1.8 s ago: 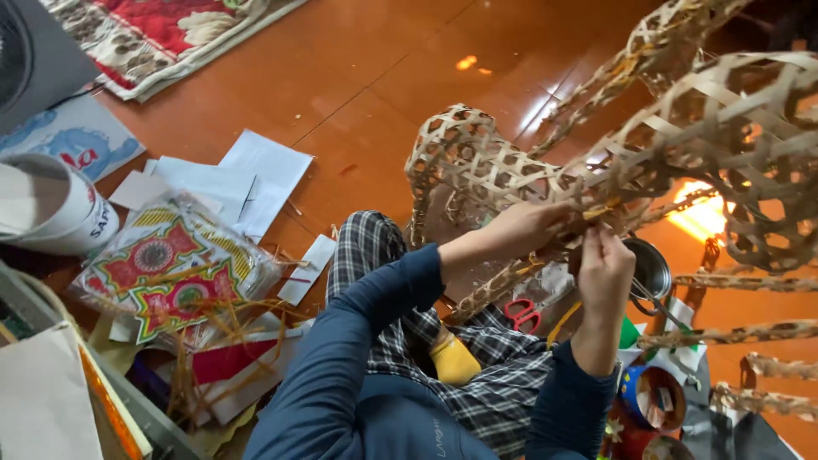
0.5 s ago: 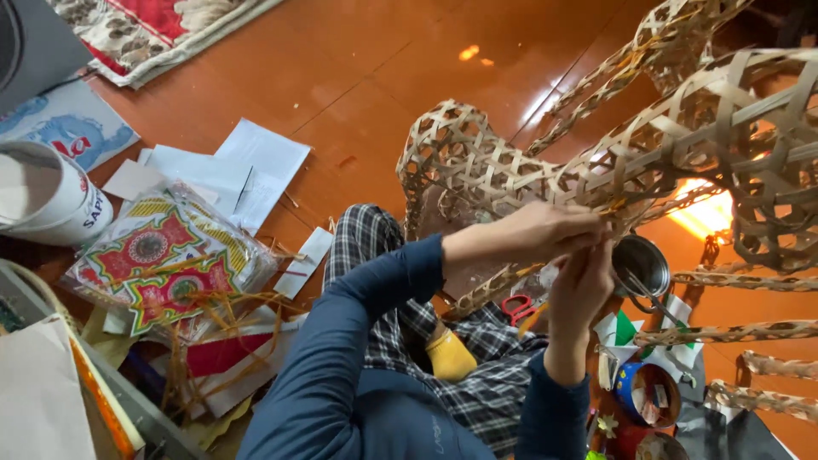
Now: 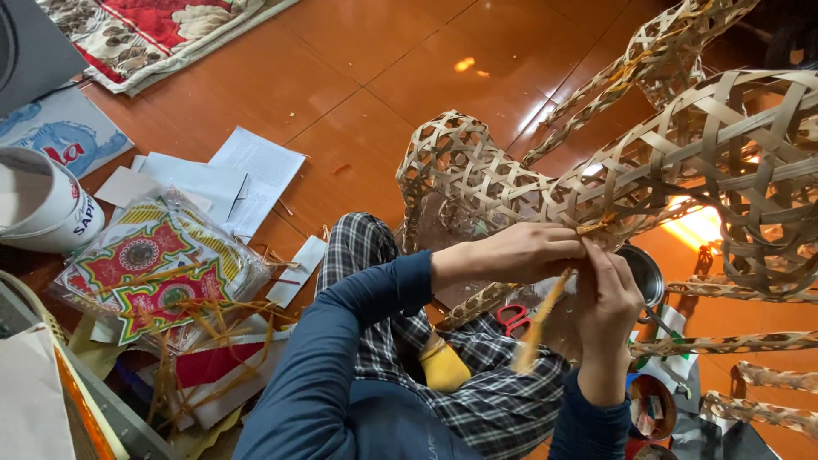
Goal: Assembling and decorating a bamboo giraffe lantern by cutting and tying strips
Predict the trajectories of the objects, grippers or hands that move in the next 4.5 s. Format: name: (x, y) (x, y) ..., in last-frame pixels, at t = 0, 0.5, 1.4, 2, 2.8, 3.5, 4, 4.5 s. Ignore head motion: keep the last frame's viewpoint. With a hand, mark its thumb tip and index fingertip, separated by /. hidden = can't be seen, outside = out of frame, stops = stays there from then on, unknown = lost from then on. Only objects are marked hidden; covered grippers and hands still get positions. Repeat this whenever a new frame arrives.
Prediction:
woven bamboo giraffe frame: (626, 181) (613, 171) (630, 170) (639, 173) (634, 168) (619, 171) (620, 174) (626, 173)
yellow-orange tying strip: (543, 313) (516, 301) (526, 285) (523, 272) (618, 309) (573, 234) (571, 232) (541, 282)
left hand: (575, 262)/(582, 261) (573, 263)/(573, 259) (565, 253)/(572, 251) (570, 257)/(582, 253) (579, 255)/(584, 243) (577, 234)/(584, 231) (570, 235)/(582, 221) (565, 244)/(565, 237)
right hand: (585, 263)/(583, 241) (571, 249)/(577, 250) (601, 245)/(606, 251) (602, 250)/(598, 253) (574, 255)/(580, 266) (574, 243)/(576, 245) (576, 240)/(577, 239) (581, 251)/(575, 246)

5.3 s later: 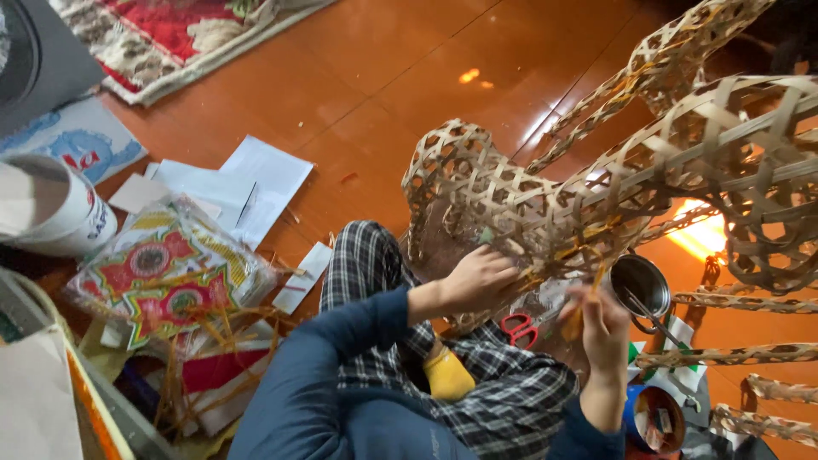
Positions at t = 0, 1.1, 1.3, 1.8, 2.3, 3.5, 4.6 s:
woven bamboo giraffe frame: (626, 179) (628, 167) (622, 187) (592, 173) (587, 163) stops
red-handled scissors: (527, 327) (527, 327) (527, 327) (509, 335) (523, 325) (481, 328) (466, 216)
yellow-orange tying strip: (591, 291) (595, 204) (595, 204) (595, 204) (595, 204) (532, 194) (456, 164)
left hand: (519, 285)/(511, 282) (453, 267)/(462, 247) (447, 267)/(464, 236) (403, 284)/(405, 282) (461, 220)/(470, 215) (538, 168)/(547, 160) (502, 188)/(503, 184)
right hand: (593, 290)/(568, 292) (519, 294)/(530, 288) (518, 316)/(535, 297) (518, 334)/(524, 338) (501, 320)/(535, 321) (461, 344)/(466, 331) (508, 236)/(463, 251)

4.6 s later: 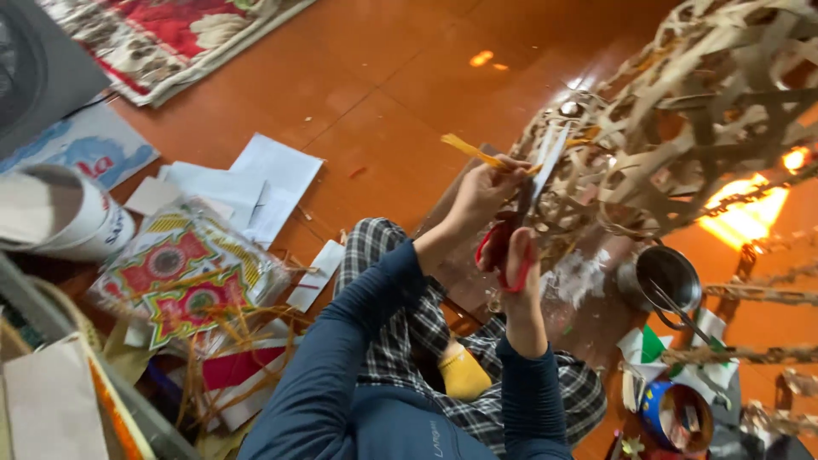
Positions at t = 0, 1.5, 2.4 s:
red-handled scissors: (521, 220) (484, 299) (466, 310)
yellow-orange tying strip: (478, 153) (382, 184) hidden
left hand: (526, 174)/(526, 169) (412, 194)/(407, 195) (421, 276)/(419, 274)
right hand: (535, 224)/(487, 241) (478, 307)/(471, 288) (476, 320)/(470, 305)

